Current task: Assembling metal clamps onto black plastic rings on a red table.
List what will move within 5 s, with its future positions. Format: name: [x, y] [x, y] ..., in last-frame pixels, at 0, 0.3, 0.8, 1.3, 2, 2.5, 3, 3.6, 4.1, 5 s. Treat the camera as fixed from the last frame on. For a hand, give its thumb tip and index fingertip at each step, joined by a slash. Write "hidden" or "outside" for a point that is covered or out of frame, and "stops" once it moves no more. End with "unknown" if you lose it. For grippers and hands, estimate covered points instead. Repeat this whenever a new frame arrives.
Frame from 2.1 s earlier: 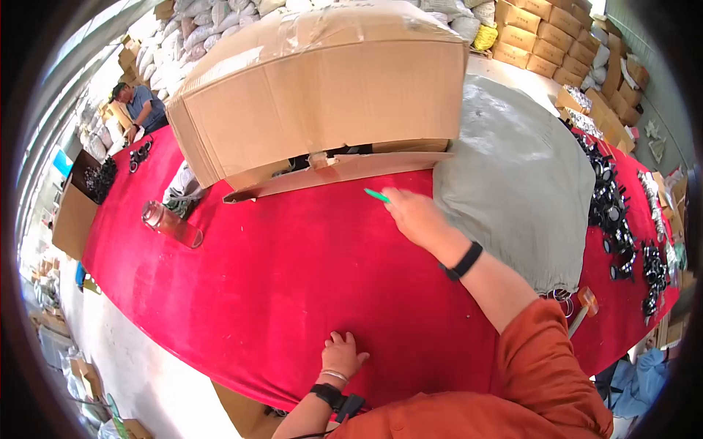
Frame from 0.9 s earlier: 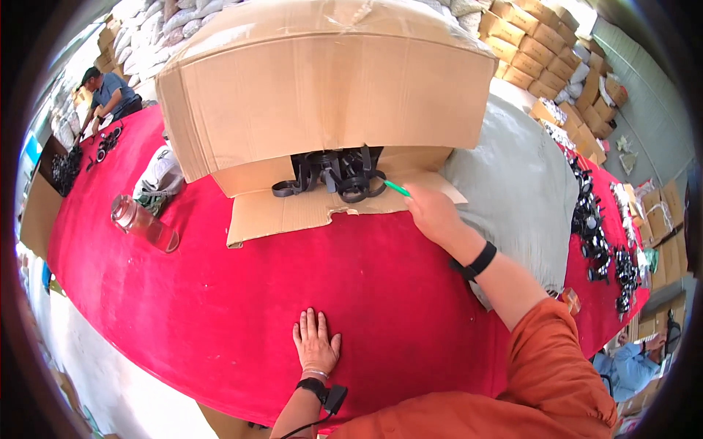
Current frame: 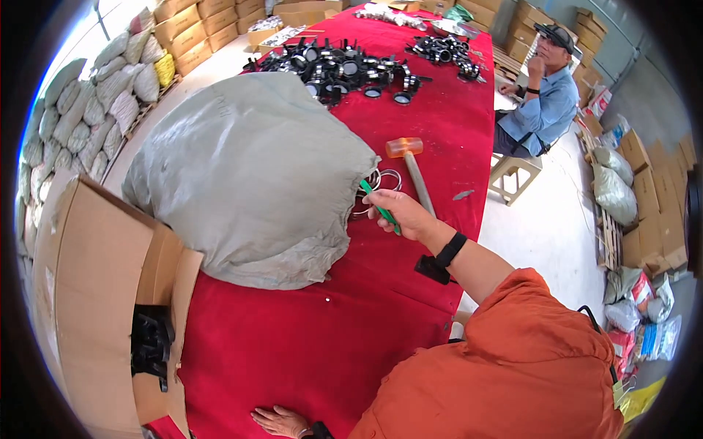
green utility knife: [380, 206] [395, 187] [437, 155] [449, 130] hidden hidden hidden hidden hidden hidden
large cardboard box: [110, 307] [110, 307] [110, 307] [110, 307] [127, 313] [124, 309] [123, 309] [125, 321] [117, 311] [120, 328]
grey woven sack: [253, 178] [253, 178] [253, 178] [253, 178] [253, 178] [249, 170] [243, 182] [277, 200] stops
left hand: [274, 405]/[256, 410] [272, 408]/[255, 411] [274, 411]/[256, 413] [276, 410]/[259, 413] [213, 368]/[196, 360] [206, 364]/[193, 359] [236, 368]/[208, 365] [224, 383]/[218, 380] [178, 357]/[167, 355] [169, 385]/[158, 378]
right hand: [372, 199]/[371, 204] [391, 173]/[386, 186] [435, 147]/[432, 148] [457, 134]/[456, 137] [348, 174]/[345, 168] [263, 237]/[262, 234] [282, 265]/[281, 263] [171, 307]/[169, 303] [221, 282]/[214, 282] [240, 280]/[230, 278]

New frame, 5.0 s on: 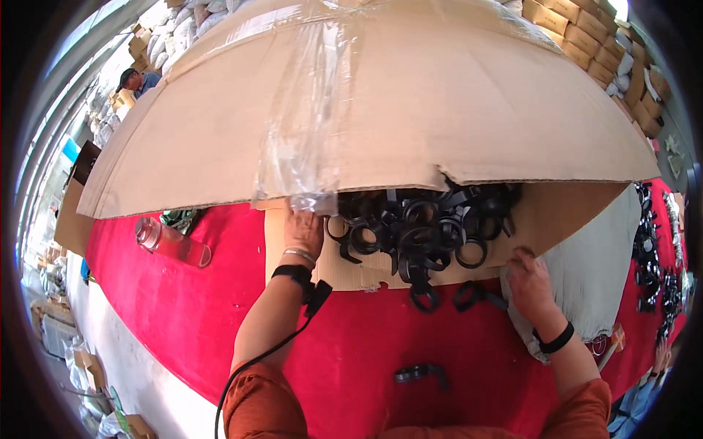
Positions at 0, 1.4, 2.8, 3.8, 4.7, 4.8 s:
large cardboard box: [357, 132] [368, 184] stops
left hand: [318, 217]/[318, 199] [282, 300]/[271, 286] unknown
right hand: [515, 279]/[513, 267] [487, 337]/[490, 317] outside outside outside outside/[437, 438]

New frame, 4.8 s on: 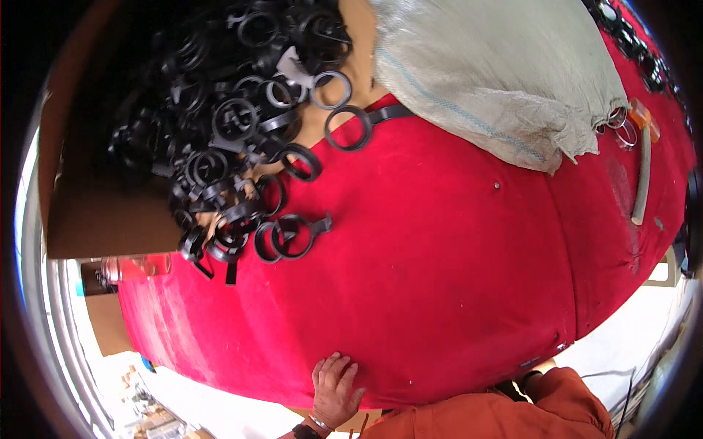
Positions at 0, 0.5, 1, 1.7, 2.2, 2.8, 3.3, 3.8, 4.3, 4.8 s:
pair of metal ring clamps: hidden hidden hidden hidden hidden hidden hidden hidden [491, 109] [528, 200]
left hand: [362, 390]/[357, 371] [362, 394]/[354, 373] [368, 382]/[360, 355] [349, 365]/[331, 351] [352, 363]/[328, 352] [344, 362]/[321, 350] [338, 355]/[317, 344] [342, 361]/[318, 349] [356, 383]/[322, 366] [349, 366]/[320, 352]
right hand: [495, 347]/[495, 339] [462, 342]/[461, 340] [476, 301]/[474, 302] [522, 325]/[522, 322] [520, 323]/[519, 322] [517, 330]/[516, 328] [544, 329]/[538, 331] [543, 335]/[535, 317] [500, 117]/[492, 90] [538, 210]/[535, 201]

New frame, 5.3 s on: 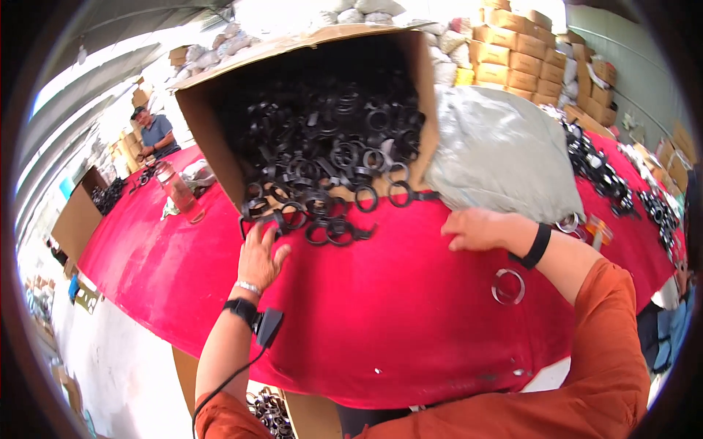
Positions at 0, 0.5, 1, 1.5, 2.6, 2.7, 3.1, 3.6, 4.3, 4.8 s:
white paper slip: [386, 151] [388, 150] [391, 149] [373, 146] [384, 150] [385, 151] [394, 156] [394, 156] [384, 167] [376, 176]
bunch of black plastic rings: [324, 192] [336, 194] [340, 215] [336, 223] [336, 223] [336, 223] [336, 223] [336, 223] [336, 223] [327, 232]
left hand: [286, 247]/[271, 226] [275, 185]/[266, 186] [298, 226]/[287, 209] [269, 232]/[262, 226] [265, 235]/[263, 231] [265, 234]/[263, 231] [262, 234]/[260, 230] [264, 235]/[261, 230] [266, 236]/[263, 232] [275, 232]/[274, 220]
right hand: [453, 248]/[446, 233] [385, 157]/[397, 136] [394, 154]/[393, 153] [382, 145]/[382, 145] [400, 149]/[399, 151] [401, 147]/[400, 149] [402, 146]/[401, 145] [403, 147]/[398, 145] [400, 124]/[400, 118] [347, 200]/[344, 180]

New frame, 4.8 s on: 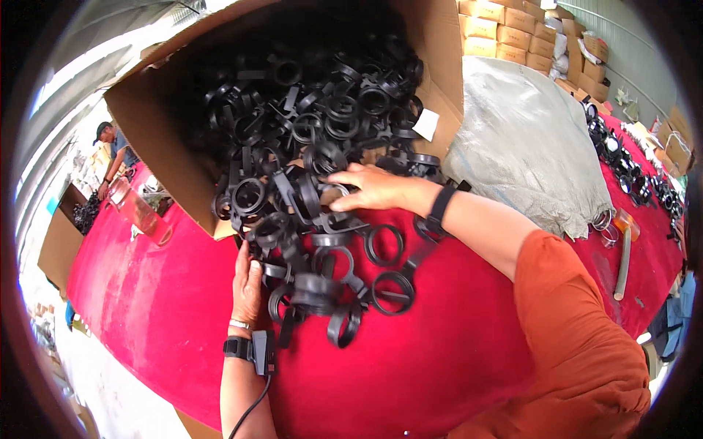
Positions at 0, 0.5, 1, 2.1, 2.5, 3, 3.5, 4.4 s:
bunch of black plastic rings: [319, 247] [336, 263] [350, 282] [356, 296] [374, 276] [382, 273] [381, 270] [418, 284]
left hand: [250, 258]/[249, 238] [212, 222]/[210, 219] [269, 238]/[269, 223] [235, 383]/[220, 344] [351, 359]/[305, 324] [256, 314]/[250, 298] [301, 284]/[275, 253] [315, 309]/[307, 282]
right hand: [343, 207]/[336, 177] [344, 135]/[347, 109] [337, 226]/[333, 209] [482, 245]/[470, 227] [543, 371]/[539, 352] [569, 368]/[566, 352] [314, 204]/[305, 174] [337, 244]/[325, 214]

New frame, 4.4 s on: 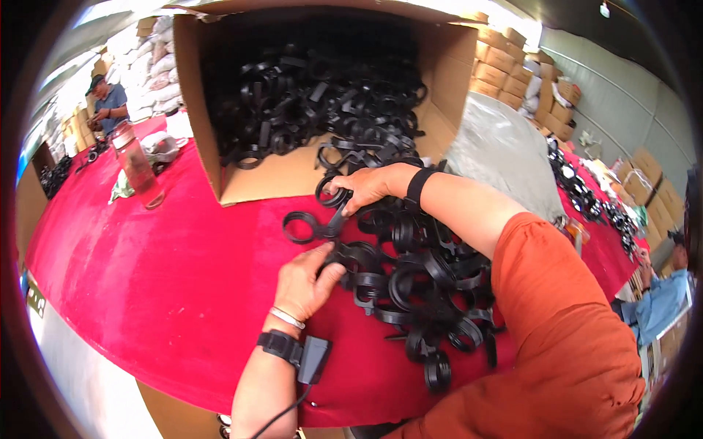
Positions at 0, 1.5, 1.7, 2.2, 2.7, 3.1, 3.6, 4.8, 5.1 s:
grey woven sack: [503, 156] [503, 156] [503, 156] [500, 164] [505, 162] [542, 188] [521, 160] [489, 168] [490, 163]
bunch of black plastic rings: [412, 258] [467, 248] [501, 232] stops
left hand: [337, 267]/[326, 246] [409, 343]/[409, 292] [433, 346]/[432, 294] [540, 266]/[540, 244] [497, 206]/[500, 175] [530, 257]/[530, 253] [520, 162]/[521, 166] [467, 183]/[464, 159] [455, 143]/[454, 141]
right hand: [347, 219]/[333, 194] [552, 292]/[549, 279] [552, 268]/[552, 256] [539, 219]/[537, 207] [532, 218]/[529, 219] [592, 271]/[587, 271] [587, 196]/[590, 186] [545, 176]/[538, 172] [553, 170]/[551, 173]

